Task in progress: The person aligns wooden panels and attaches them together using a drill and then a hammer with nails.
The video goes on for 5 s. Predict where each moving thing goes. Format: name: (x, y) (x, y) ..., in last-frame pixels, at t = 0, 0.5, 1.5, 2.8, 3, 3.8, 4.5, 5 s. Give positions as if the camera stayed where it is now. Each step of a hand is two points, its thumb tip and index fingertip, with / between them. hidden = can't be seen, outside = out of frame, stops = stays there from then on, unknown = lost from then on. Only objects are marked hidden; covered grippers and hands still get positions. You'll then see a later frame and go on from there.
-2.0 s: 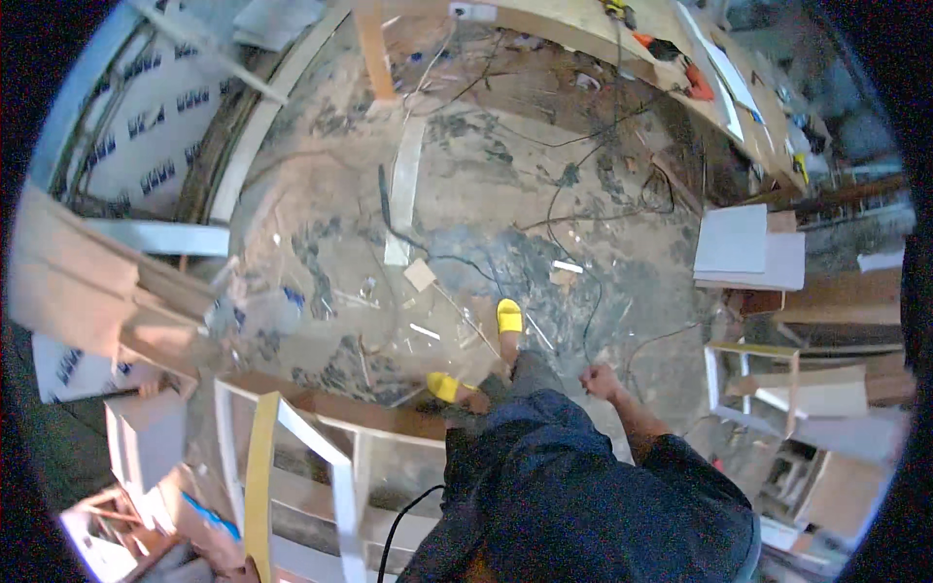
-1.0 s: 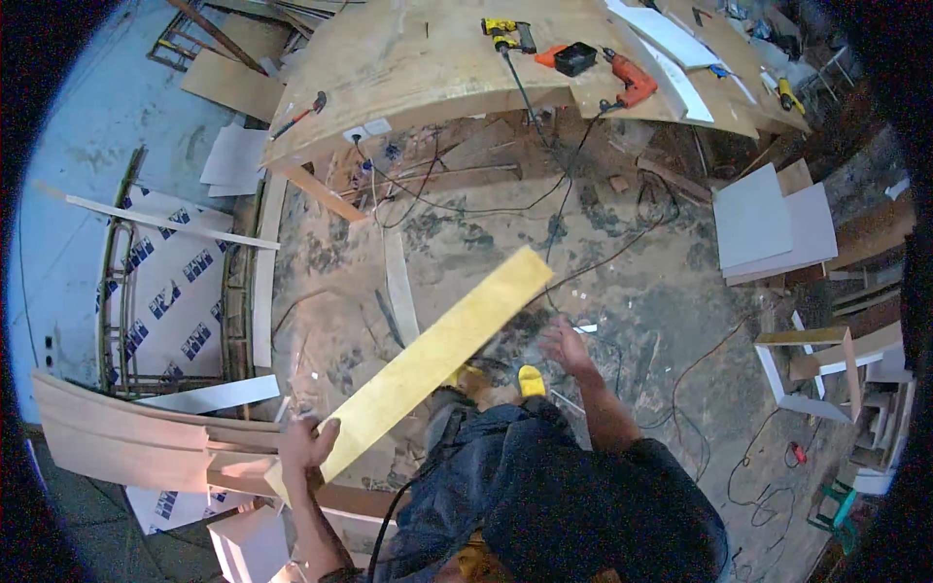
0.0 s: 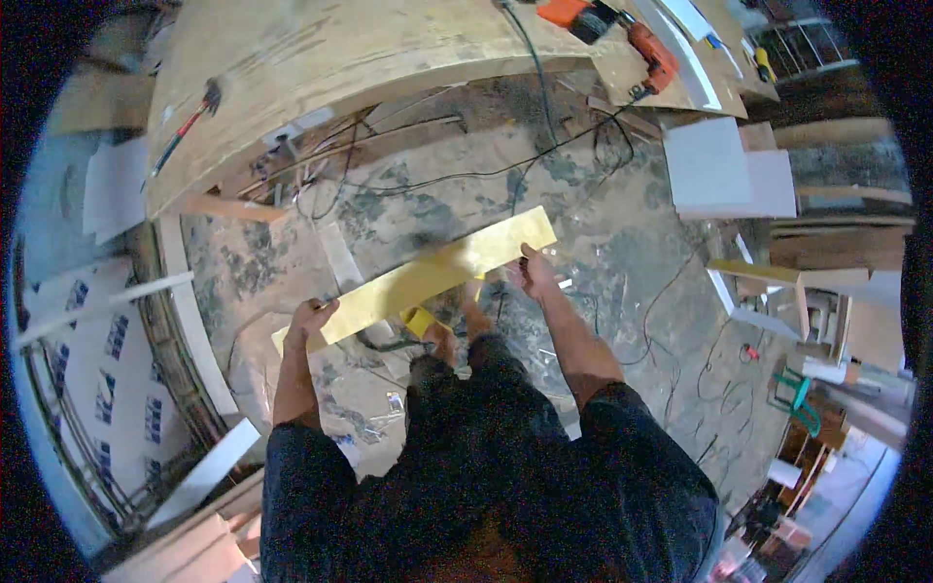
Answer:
wooden frame with yellow and white panels: (418, 280) (428, 238) (440, 215) (406, 216) stops
left hand: (338, 304)/(325, 313) (336, 288)/(330, 288) (391, 242)/(387, 234) (419, 281)/(417, 283) (391, 269)/(391, 270) (422, 278)/(418, 284) (449, 284)/(445, 290) (421, 287)/(424, 293)
right hand: (522, 244)/(511, 253) (505, 230)/(491, 232) (564, 325)/(571, 326) (596, 37)/(598, 36) (579, 35)/(580, 35) (585, 8)/(580, 8) (584, 10)/(584, 14) (580, 26)/(572, 27)

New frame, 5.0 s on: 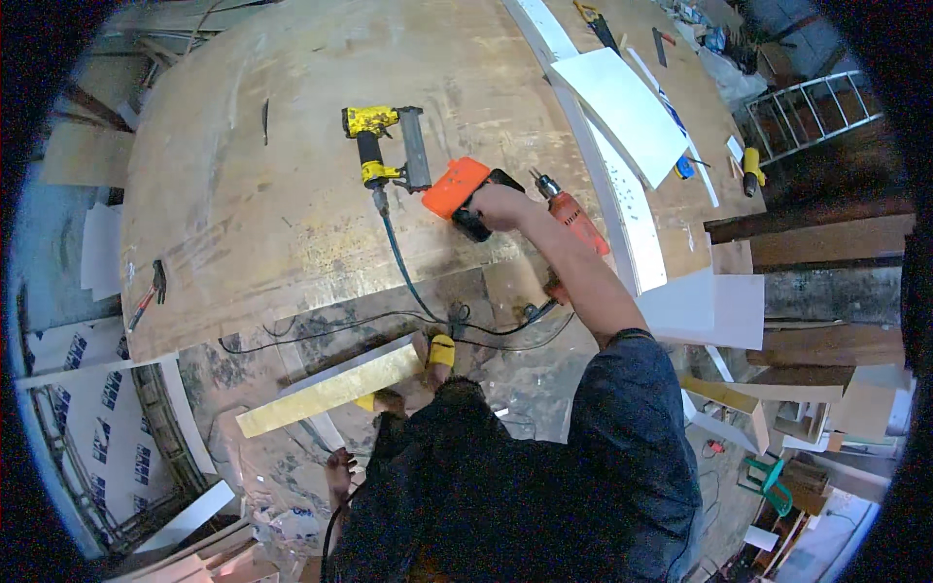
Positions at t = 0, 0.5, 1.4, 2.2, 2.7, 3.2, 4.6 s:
left hand: (343, 449)/(348, 450) (364, 474)/(363, 472) (379, 465)/(381, 458) (366, 454)/(374, 449) (373, 456)/(376, 451) (359, 446)/(365, 442) (369, 454)/(373, 451)
right hand: (487, 216)/(478, 216) (511, 194)/(500, 191) (522, 198)/(516, 192) (515, 201)/(517, 194) (520, 195)/(518, 197) (516, 195)/(515, 192) (505, 171)/(505, 183)

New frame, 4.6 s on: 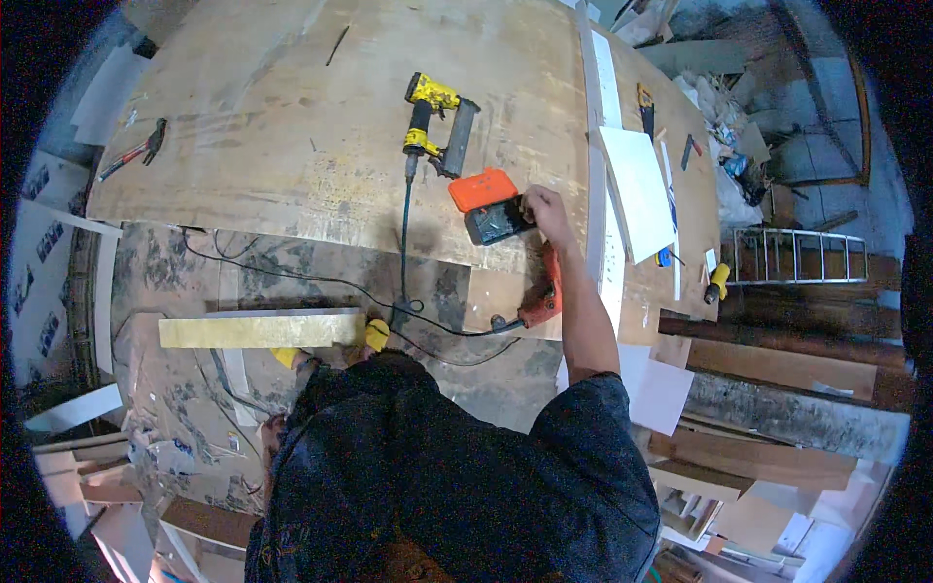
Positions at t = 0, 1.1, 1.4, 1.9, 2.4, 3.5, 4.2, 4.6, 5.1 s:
left hand: (279, 409)/(282, 406) (270, 403)/(277, 398) (287, 397)/(289, 392) (276, 403)/(282, 401) (284, 391)/(287, 386) (344, 316)/(361, 317) (296, 365)/(302, 356) (229, 361)/(238, 354) (205, 412)/(206, 404)
right hand: (529, 197)/(524, 207) (505, 218)/(512, 219) (511, 229)/(517, 226) (527, 199)/(527, 219) (505, 223)/(510, 221) (392, 318)/(393, 312) (333, 344)/(332, 332) (254, 293)/(255, 284) (129, 156)/(141, 142)

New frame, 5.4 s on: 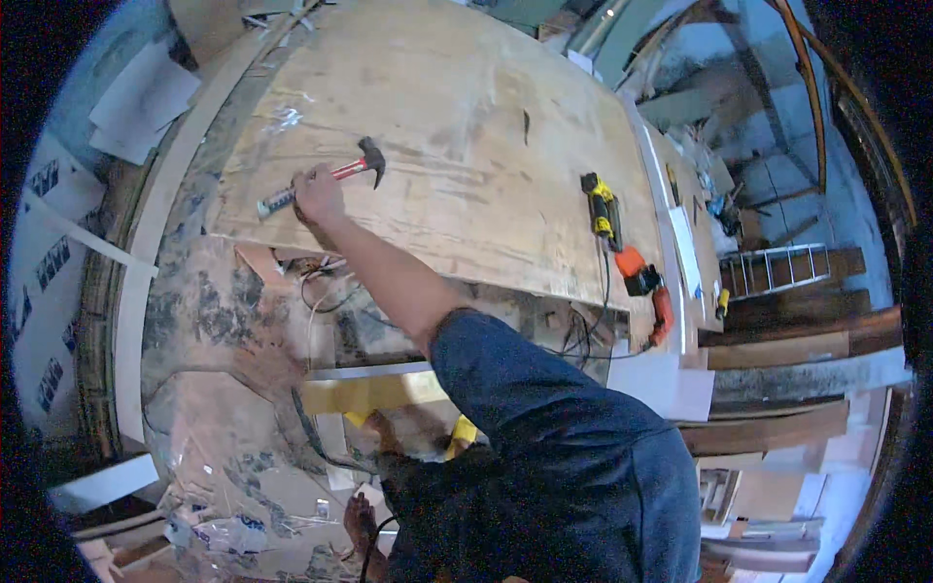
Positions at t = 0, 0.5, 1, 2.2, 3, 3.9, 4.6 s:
claw hammer with red handle: (332, 176) (524, 381) (549, 475) (564, 438) (570, 385) (566, 387) (564, 400)
handful of bluish screws: hidden hidden hidden (535, 359) (535, 359) hidden (538, 391)
left hand: (373, 499)/(366, 488) (383, 410)/(383, 399) (529, 385)/(528, 376) (544, 362)/(543, 358) (545, 360)/(543, 356) (537, 360)/(539, 357) (539, 385)/(542, 377)
right hand: (323, 174)/(331, 180) (519, 400)/(517, 396) (547, 485)/(544, 489) (562, 448)/(559, 449) (572, 405)/(574, 400) (569, 404)/(572, 398) (557, 417)/(558, 416)

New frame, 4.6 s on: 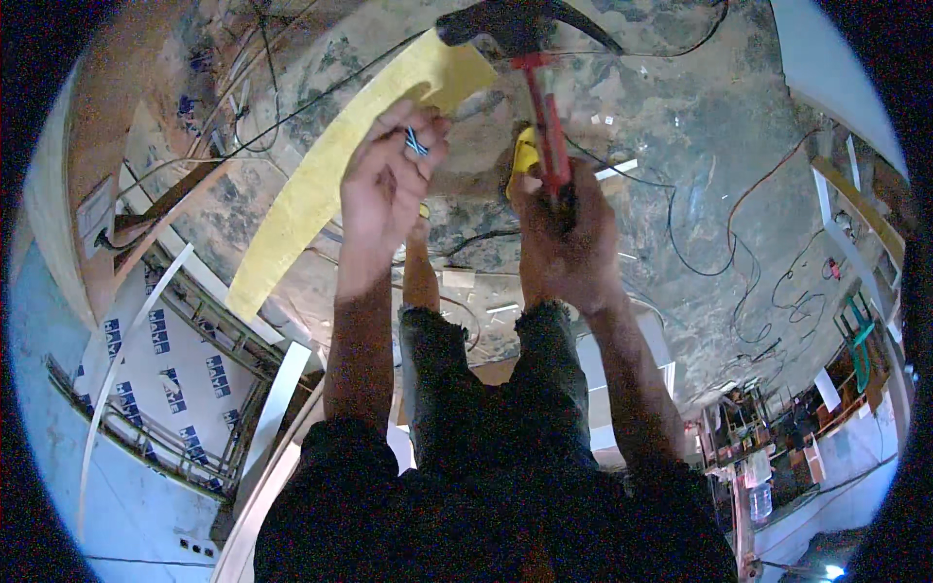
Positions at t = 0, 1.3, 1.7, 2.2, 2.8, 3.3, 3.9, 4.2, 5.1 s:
claw hammer with red handle: (542, 114) (573, 120) (599, 129) (583, 134) (561, 123) (568, 128) (545, 120) (568, 141) (627, 167)
handful of bluish screws: (415, 143) hidden (412, 73) (433, 73) hidden hidden hidden hidden hidden
left hand: (399, 133)/(413, 97) (507, 186)/(516, 174) (450, 73)/(448, 61) (465, 71)/(462, 60) (456, 79)/(467, 64) (457, 74)/(462, 58) (463, 82)/(466, 73) (464, 77)/(466, 65) (470, 81)/(473, 70)
right hand: (524, 188)/(543, 171) (540, 191)/(561, 168) (565, 191)/(578, 173) (559, 202)/(567, 179) (563, 189)/(574, 166) (567, 190)/(579, 164) (566, 185)/(579, 157) (577, 188)/(585, 163) (621, 221)/(630, 206)

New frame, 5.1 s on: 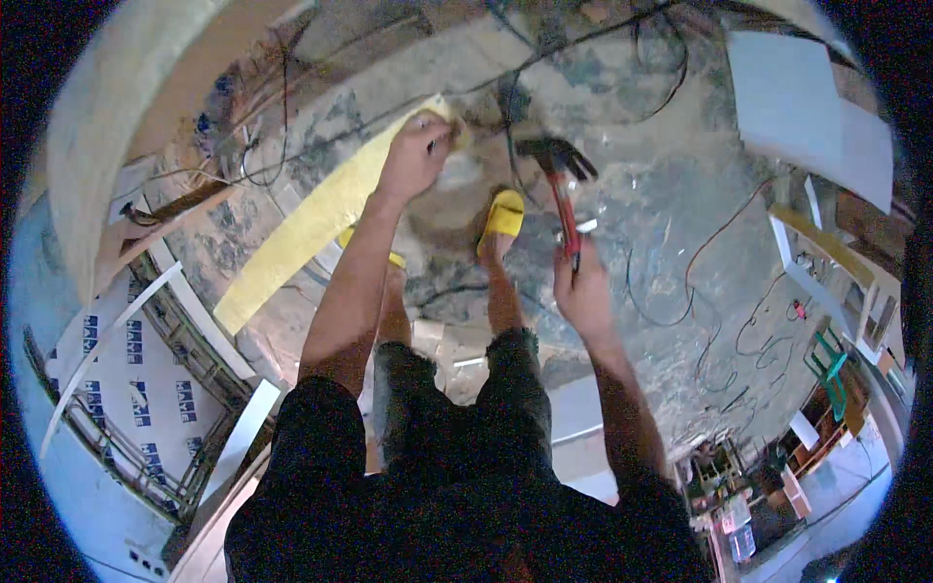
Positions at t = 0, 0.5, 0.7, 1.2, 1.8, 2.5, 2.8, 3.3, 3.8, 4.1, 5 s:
claw hammer with red handle: (564, 208) (633, 290) (653, 164) hidden hidden hidden hidden hidden hidden hidden hidden
orange corded electric drill: hidden hidden hidden hidden hidden hidden hidden (516, 53) (498, 69) (481, 68) (423, 87)
left hand: (449, 142)/(452, 133) (375, 248)/(377, 244) (366, 327)/(365, 321) (354, 327)/(364, 320) (482, 282)/(493, 280) (447, 241)/(460, 235) (430, 159)/(414, 155) (465, 122)/(451, 121) (468, 122)/(455, 120) stops
right hand: (561, 253)/(569, 242) (622, 328)/(630, 309) (649, 224)/(663, 202) unknown

